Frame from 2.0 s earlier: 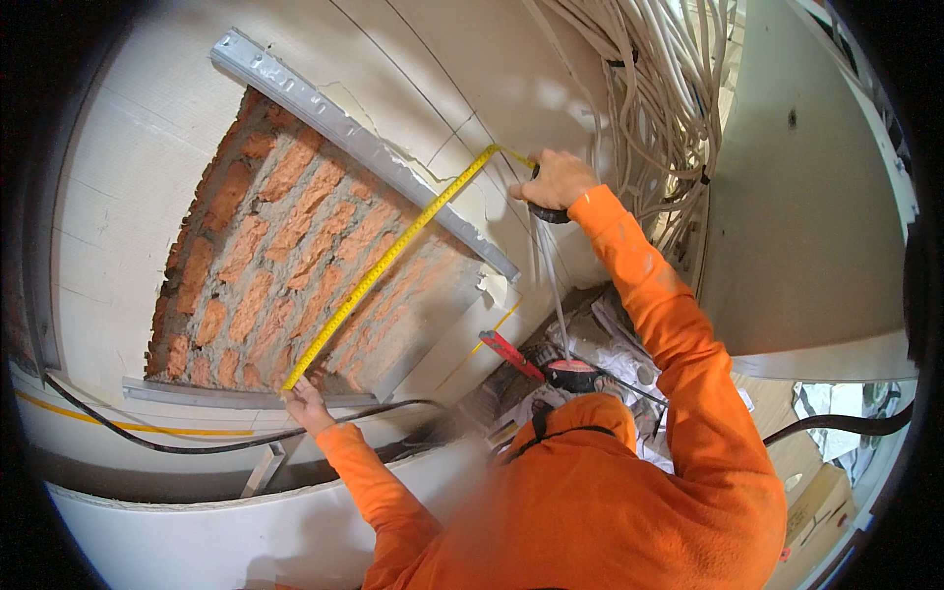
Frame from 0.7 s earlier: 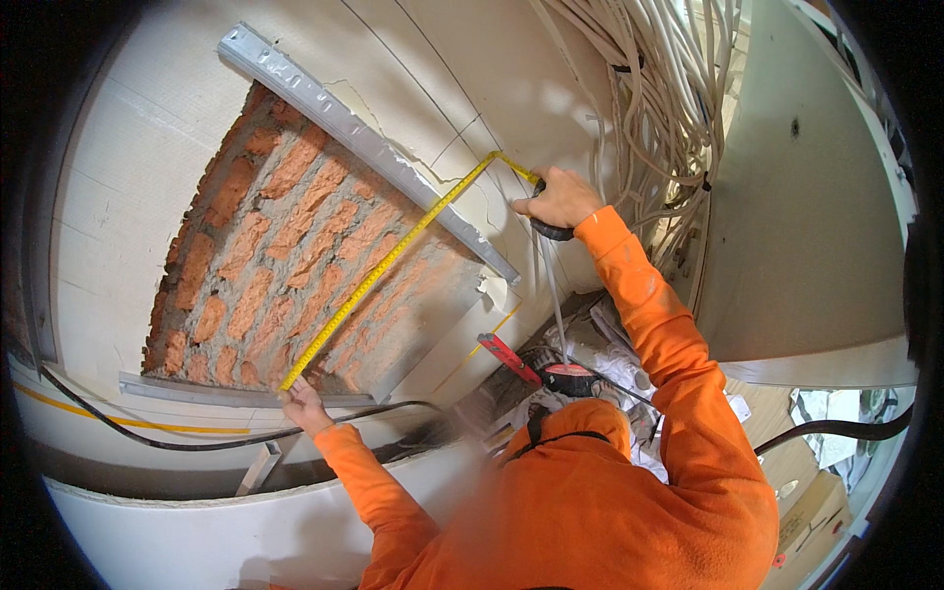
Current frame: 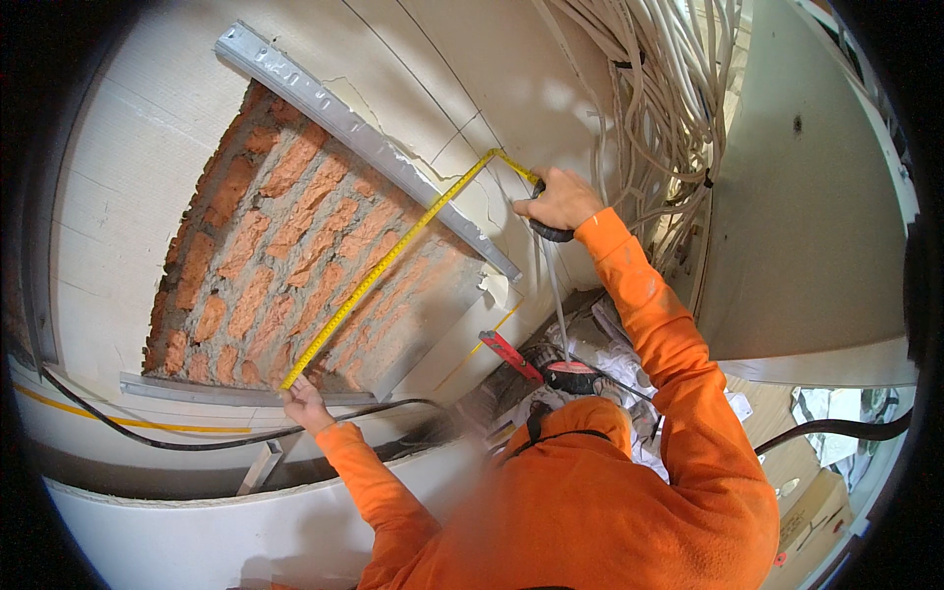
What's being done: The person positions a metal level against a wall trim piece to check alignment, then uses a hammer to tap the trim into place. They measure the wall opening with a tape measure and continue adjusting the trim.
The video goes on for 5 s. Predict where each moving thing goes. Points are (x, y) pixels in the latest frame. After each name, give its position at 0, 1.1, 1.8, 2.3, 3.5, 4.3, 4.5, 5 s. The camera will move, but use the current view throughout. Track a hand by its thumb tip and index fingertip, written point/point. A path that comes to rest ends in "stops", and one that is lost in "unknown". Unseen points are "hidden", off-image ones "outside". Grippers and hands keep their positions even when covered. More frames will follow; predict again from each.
yellow and black tape measure: (549, 229) (545, 241) (542, 249) (542, 253) (504, 162) (491, 150) (488, 144) (489, 139)
left hand: (278, 387)/(277, 377) (274, 394)/(272, 381) (274, 396)/(272, 383) (275, 396)/(272, 383) (171, 383)/(166, 369) (166, 380)/(161, 367) stops
right hand: (523, 209)/(538, 182) (518, 220)/(534, 197) (519, 224)/(534, 190) (518, 228)/(532, 198) (475, 179)/(490, 123) (458, 169)/(471, 107) (456, 166)/(471, 101) (456, 159)/(468, 98)

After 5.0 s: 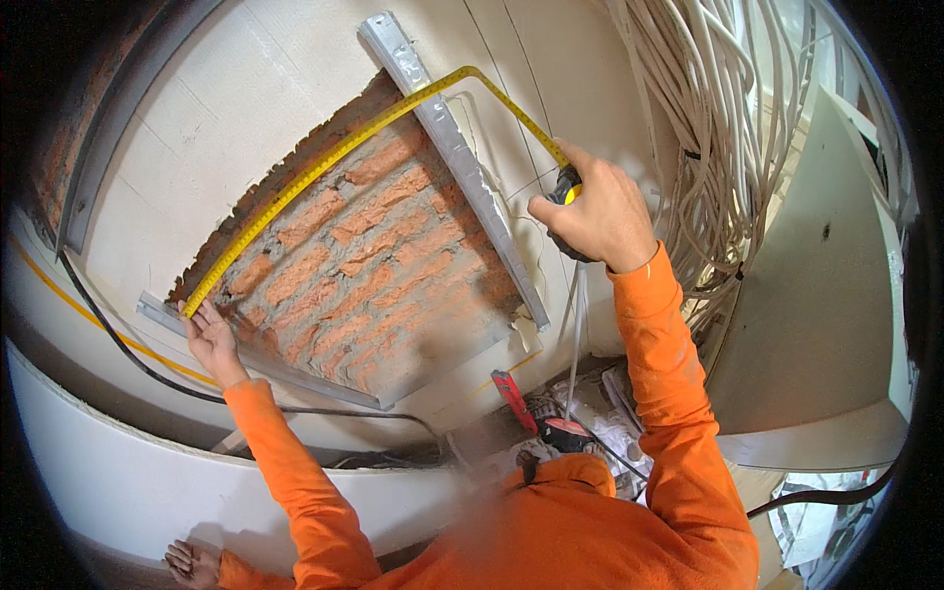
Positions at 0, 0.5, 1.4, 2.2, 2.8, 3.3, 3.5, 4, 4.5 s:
yellow and black tape measure: (566, 192) (582, 169) (590, 171) (581, 172) (579, 174) stops
right hand: (544, 201)/(563, 152) (554, 186)/(566, 136) (566, 184)/(577, 129) (558, 190)/(574, 137) (557, 198)/(573, 139) (562, 200)/(574, 140) stops

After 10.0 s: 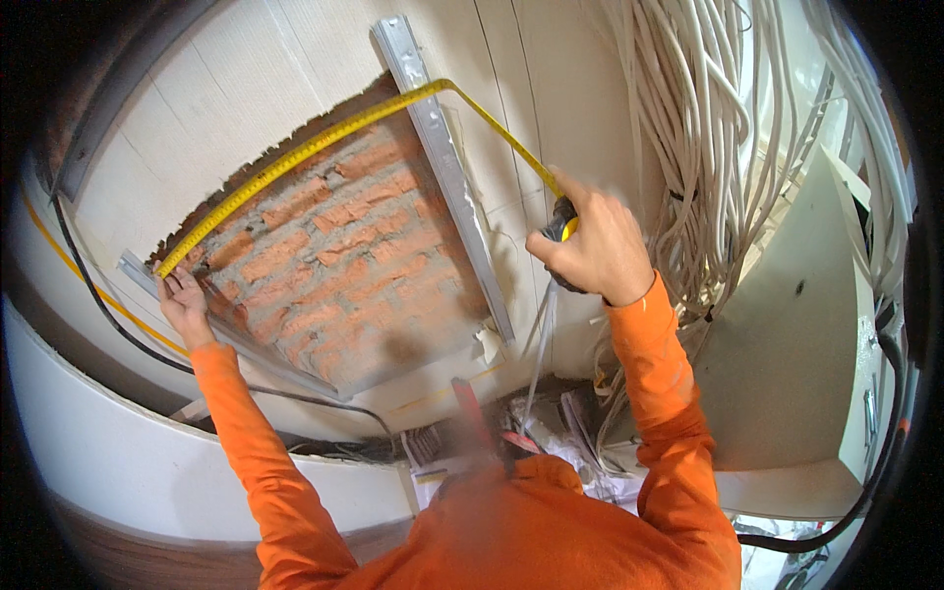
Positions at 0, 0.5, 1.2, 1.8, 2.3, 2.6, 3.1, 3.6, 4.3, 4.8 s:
yellow and black tape measure: (561, 223) (595, 362) (564, 384) (544, 404) (530, 415) (526, 424) (536, 424) (541, 421) (527, 422) (525, 424)
left hand: (159, 273)/(158, 260) (290, 356)/(295, 347) (334, 385)/(337, 379) (314, 388)/(319, 383) (303, 385)/(308, 377) stops
right hand: (546, 238)/(566, 179) (583, 359)/(594, 326) (538, 382)/(559, 361) (532, 384)/(553, 360) (532, 392)/(551, 365) (532, 395)/(549, 367) (530, 397)/(544, 362) (529, 402)/(538, 366) stops

